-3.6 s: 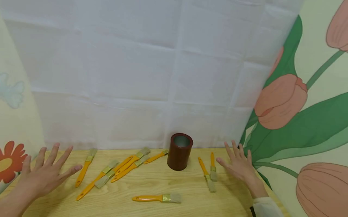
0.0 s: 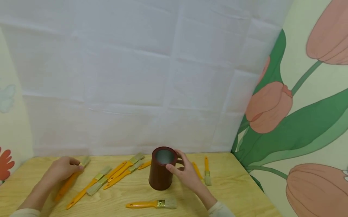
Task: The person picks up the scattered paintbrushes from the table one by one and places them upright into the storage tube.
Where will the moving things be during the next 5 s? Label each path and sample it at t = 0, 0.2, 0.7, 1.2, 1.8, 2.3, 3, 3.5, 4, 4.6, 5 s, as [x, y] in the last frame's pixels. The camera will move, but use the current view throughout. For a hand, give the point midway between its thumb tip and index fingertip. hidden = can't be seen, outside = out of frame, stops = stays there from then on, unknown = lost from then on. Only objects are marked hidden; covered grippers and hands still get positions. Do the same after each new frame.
yellow-handled paintbrush: [72, 178] [72, 172] [79, 157] [96, 150] [136, 143] [155, 137] [155, 152] [156, 156] [156, 157] [164, 162] [164, 162]
left hand: [77, 165] [76, 160] [82, 148] [95, 141] [127, 140] [147, 136] [148, 147] [149, 151] [150, 153] [150, 153] [140, 144]

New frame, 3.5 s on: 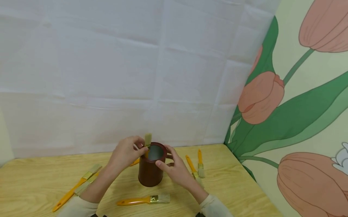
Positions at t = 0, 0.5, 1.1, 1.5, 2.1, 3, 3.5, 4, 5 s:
yellow-handled paintbrush: [147, 153] [148, 153] [156, 159] stops
yellow-handled paintbrush: [78, 186] [78, 186] [78, 186] [78, 186] [78, 186] [78, 186] [74, 191] [74, 190] [82, 178]
left hand: [141, 148] [142, 150] [142, 149] [131, 141] [107, 154] [86, 172] [83, 177] [83, 176] [89, 159]

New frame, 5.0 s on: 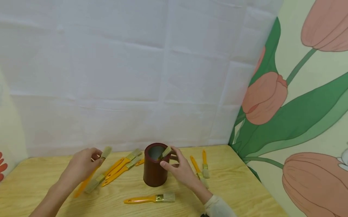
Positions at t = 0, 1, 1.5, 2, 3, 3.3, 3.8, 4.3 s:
yellow-handled paintbrush: [94, 171] [136, 145] [150, 145] [154, 142] [150, 152] [151, 153] [150, 155] [157, 156]
left hand: [97, 158] [130, 136] [143, 134] [146, 138] [143, 145] [144, 146] stops

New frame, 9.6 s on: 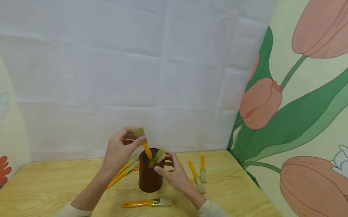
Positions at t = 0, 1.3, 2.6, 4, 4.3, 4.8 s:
yellow-handled paintbrush: [144, 143] [154, 158] [151, 159] stops
left hand: [137, 136] [148, 152] [126, 152] [121, 173] [120, 175] [123, 173]

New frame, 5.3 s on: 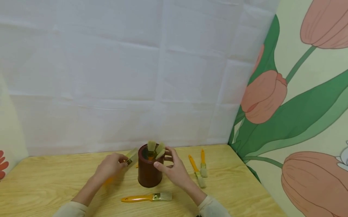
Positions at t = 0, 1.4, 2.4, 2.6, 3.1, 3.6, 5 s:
yellow-handled paintbrush: [120, 169] [124, 134] [145, 150] [146, 151] [145, 153] stops
left hand: [121, 163] [117, 133] [138, 148] [139, 148] [139, 151] [137, 148] [122, 157]

